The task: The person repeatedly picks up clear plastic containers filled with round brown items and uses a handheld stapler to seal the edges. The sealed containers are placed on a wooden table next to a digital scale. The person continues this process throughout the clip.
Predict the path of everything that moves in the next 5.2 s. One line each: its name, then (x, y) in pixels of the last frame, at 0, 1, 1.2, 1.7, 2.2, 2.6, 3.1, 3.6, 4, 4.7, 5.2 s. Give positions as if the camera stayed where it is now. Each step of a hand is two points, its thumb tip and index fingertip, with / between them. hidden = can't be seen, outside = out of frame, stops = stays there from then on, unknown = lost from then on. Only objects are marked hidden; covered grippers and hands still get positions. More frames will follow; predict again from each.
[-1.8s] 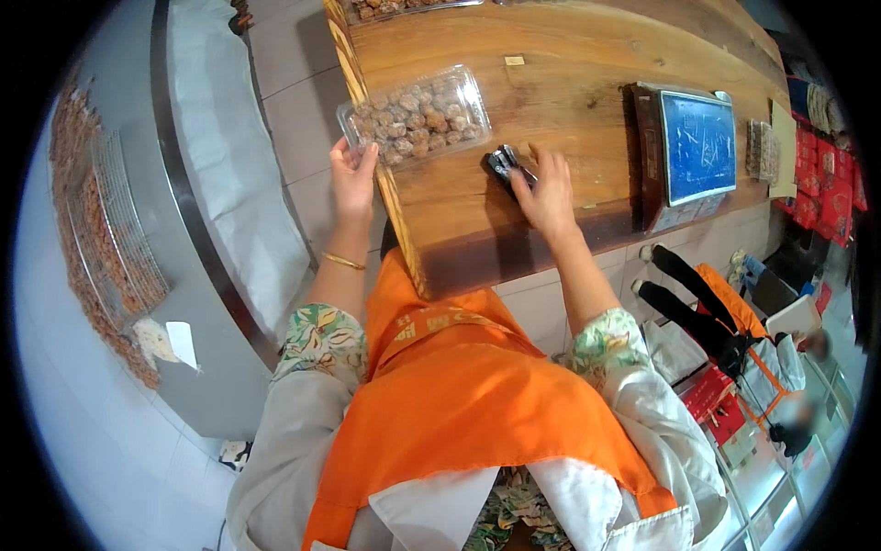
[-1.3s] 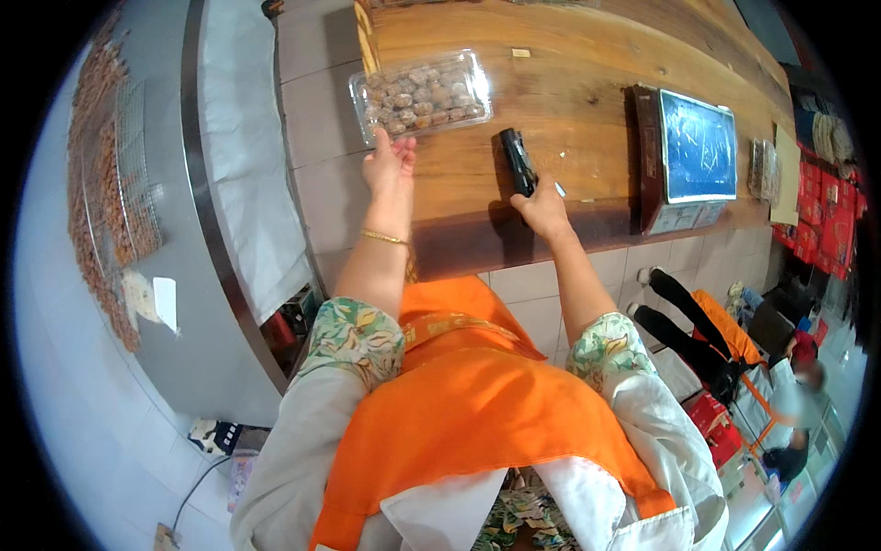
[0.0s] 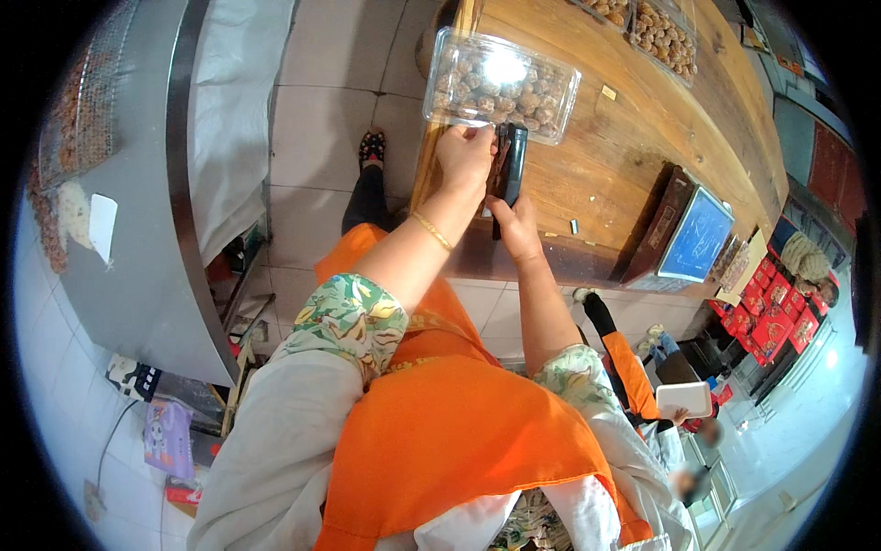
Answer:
black handheld stapler: (509, 163) (510, 166) (510, 164) (511, 164) (513, 162) (510, 162) (505, 164) (521, 206) (514, 194) (509, 200) (508, 199)
clear plastic container of brown balls: (501, 85) (503, 87) (501, 86) (503, 87) (502, 87) (505, 88) (500, 87) (471, 89) stops
left hand: (491, 125)/(490, 132) (495, 127)/(491, 131) (496, 127)/(494, 130) (499, 131)/(500, 135) (501, 131)/(500, 136) (498, 128)/(497, 135) (491, 122)/(488, 130) (444, 118)/(441, 121) (488, 162)/(489, 165) stops
right hand: (490, 201)/(491, 188) (490, 202)/(498, 184) (491, 200)/(499, 180) (492, 198)/(501, 182) (492, 193)/(494, 208) (488, 193)/(491, 205) (488, 200)/(495, 213) (507, 237)/(511, 237) (504, 227)/(509, 225) (497, 236)/(501, 226) (499, 234)/(505, 223)

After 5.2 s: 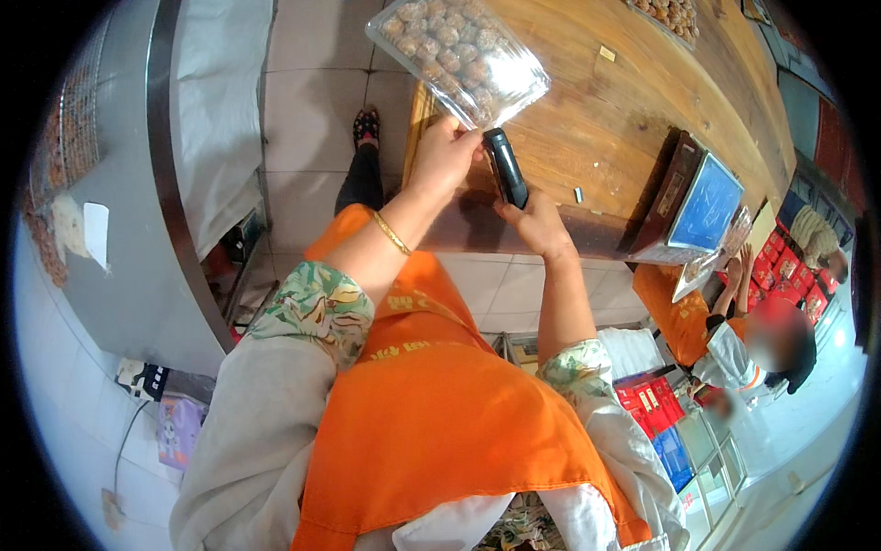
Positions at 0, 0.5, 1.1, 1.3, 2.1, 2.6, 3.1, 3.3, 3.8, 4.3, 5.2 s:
black handheld stapler: (507, 168) (513, 168) (524, 166) (522, 160) (508, 159) (528, 156) (548, 212) (558, 210) (520, 212) (502, 212) (499, 199)
clear plastic container of brown balls: (457, 58) (462, 57) (463, 56) (465, 54) (461, 56) (471, 49) (468, 52) (478, 54) (477, 59) (501, 90) (517, 97)
left hand: (481, 131)/(483, 135) (491, 129)/(491, 134) (494, 130)/(493, 134) (496, 131)/(496, 135) (478, 122)/(475, 129) (492, 115)/(492, 123) (501, 119)/(498, 124) (546, 124)/(546, 133) (412, 19)/(417, 15) (458, 148)/(453, 148) (489, 163)/(485, 165)
right hand: (500, 205)/(505, 193) (500, 204)/(507, 197) (508, 201)/(514, 199) (508, 199)/(511, 196) (496, 190)/(508, 196) (500, 186)/(504, 196) (519, 229)/(511, 227) (523, 223)/(514, 218) (487, 231)/(482, 225) (469, 232)/(471, 229) (467, 216)/(467, 216)

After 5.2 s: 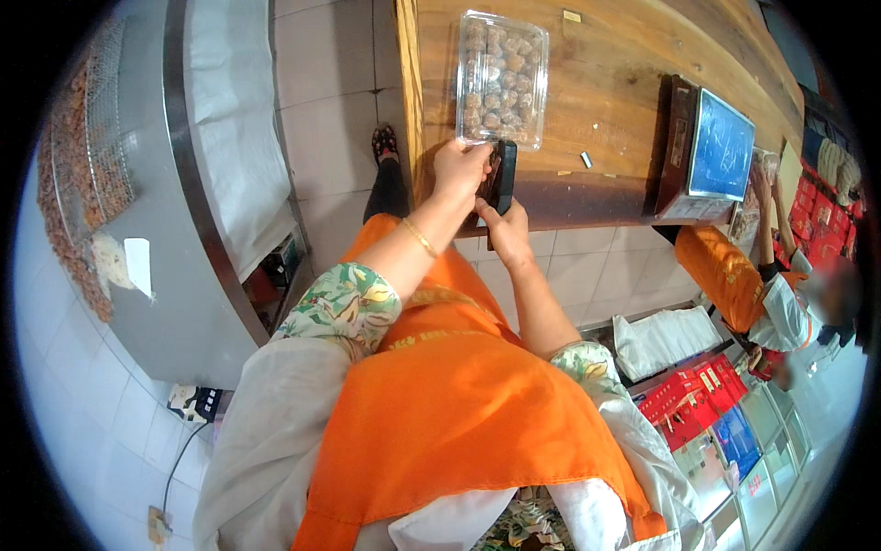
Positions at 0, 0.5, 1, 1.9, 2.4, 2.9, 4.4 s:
black handheld stapler: (502, 176) (501, 177) (510, 176) (546, 132) (558, 140) stops
clear plastic container of brown balls: (501, 80) (504, 83) (504, 79) (493, 67) (486, 74) (694, 181) hidden
left hand: (490, 146)/(488, 149) (492, 148)/(489, 150) (498, 143)/(491, 148) (459, 83)/(446, 82) (463, 76)/(443, 65) (697, 181)/(697, 138) outside
right hand: (481, 201)/(482, 203) (479, 202)/(485, 204) (481, 200)/(483, 202) (530, 131)/(557, 118) (504, 77)/(524, 65) (705, 214)/(708, 187) outside

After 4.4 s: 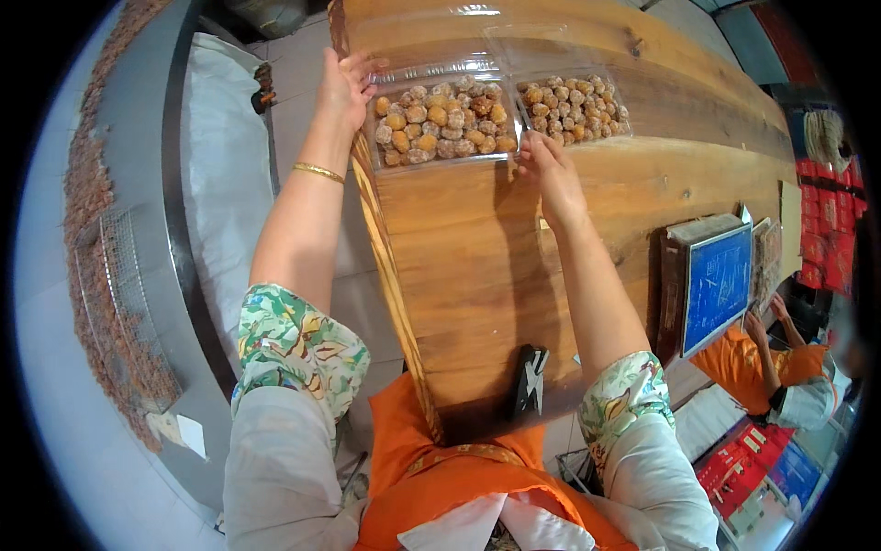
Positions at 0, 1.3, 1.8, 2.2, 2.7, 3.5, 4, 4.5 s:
black handheld stapler: (529, 382) (529, 382) (529, 382) (532, 382) (527, 379) (494, 392) stops
clear plastic container of golden-brown balls: (442, 121) (448, 318) (448, 314) (449, 311) (448, 311) (450, 315) stops
left hand: (340, 46)/(374, 53) (403, 357)/(392, 343) (453, 347)/(450, 345) (457, 343)/(456, 343) (463, 337)/(462, 339) (463, 342)/(463, 345) (463, 346)/(464, 350) (470, 345)/(471, 348)
right hand: (538, 137)/(527, 136) (508, 321)/(517, 315) (512, 313)/(523, 299) (508, 388)/(550, 365) (523, 387)/(549, 365) (501, 404)/(500, 389) stops

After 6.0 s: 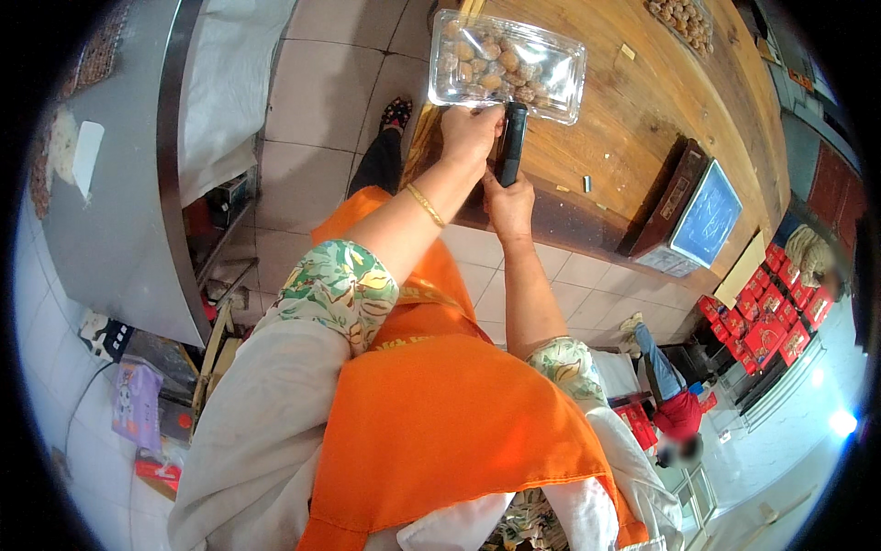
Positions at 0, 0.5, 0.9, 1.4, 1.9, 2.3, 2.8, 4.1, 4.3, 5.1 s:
black handheld stapler: (511, 143) (512, 140) (525, 188) (517, 180) (512, 180) (522, 174) (518, 170) (541, 197) (552, 206) (599, 141)
clear plastic container of golden-brown balls: (507, 66) (510, 61) (484, 65) (475, 66) (474, 66) (474, 63) (471, 63) (486, 73) (491, 78) (491, 93)
left hand: (503, 109)/(502, 115) (506, 96)/(505, 101) (465, 97)/(462, 99) (499, 137)/(496, 140) (500, 134)/(498, 141) (504, 133)/(502, 140) (502, 133)/(501, 139) (528, 134)/(524, 140) (551, 151)/(546, 159) (423, 99)/(426, 98)
right hand: (484, 171)/(490, 177) (497, 175)/(508, 176) (497, 216)/(499, 215) (497, 214)/(503, 211) (498, 215)/(504, 206) (504, 210)/(504, 198) (501, 206)/(509, 199) (513, 224)/(510, 220) (521, 228)/(519, 219) (558, 157)/(555, 146)

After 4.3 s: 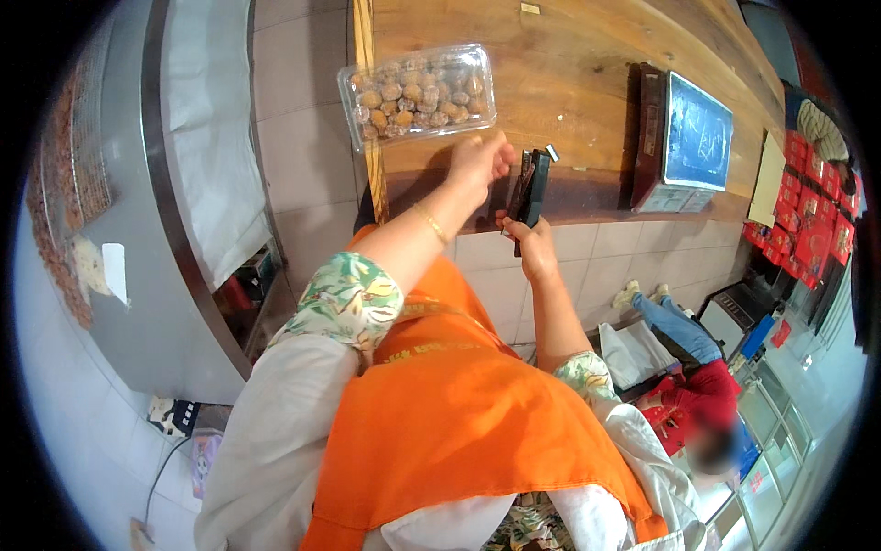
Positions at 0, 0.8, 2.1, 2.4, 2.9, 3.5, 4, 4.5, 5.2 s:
black handheld stapler: (530, 189) (544, 107) (474, 215) (476, 212) (476, 208) (474, 201) (497, 208) (508, 125) hidden
clear plastic container of golden-brown balls: (417, 95) (434, 107) (456, 110) (458, 111) (457, 110) (455, 103) (447, 92) (428, 93) (483, 123)
left hand: (501, 137)/(501, 146) (368, 139)/(372, 136) (453, 183)/(450, 185) (457, 184)/(454, 186) (456, 181)/(453, 184) (453, 170)/(450, 174) (434, 156)/(430, 161) (394, 107)/(373, 91) (474, 121)/(466, 61)
right hand: (506, 221)/(504, 213) (509, 140)/(505, 131) (455, 248)/(462, 239) (462, 245)/(470, 238) (461, 241)/(468, 239) (460, 233)/(470, 228) (482, 237)/(492, 232) (486, 153)/(514, 127) (511, 141)/(533, 114)

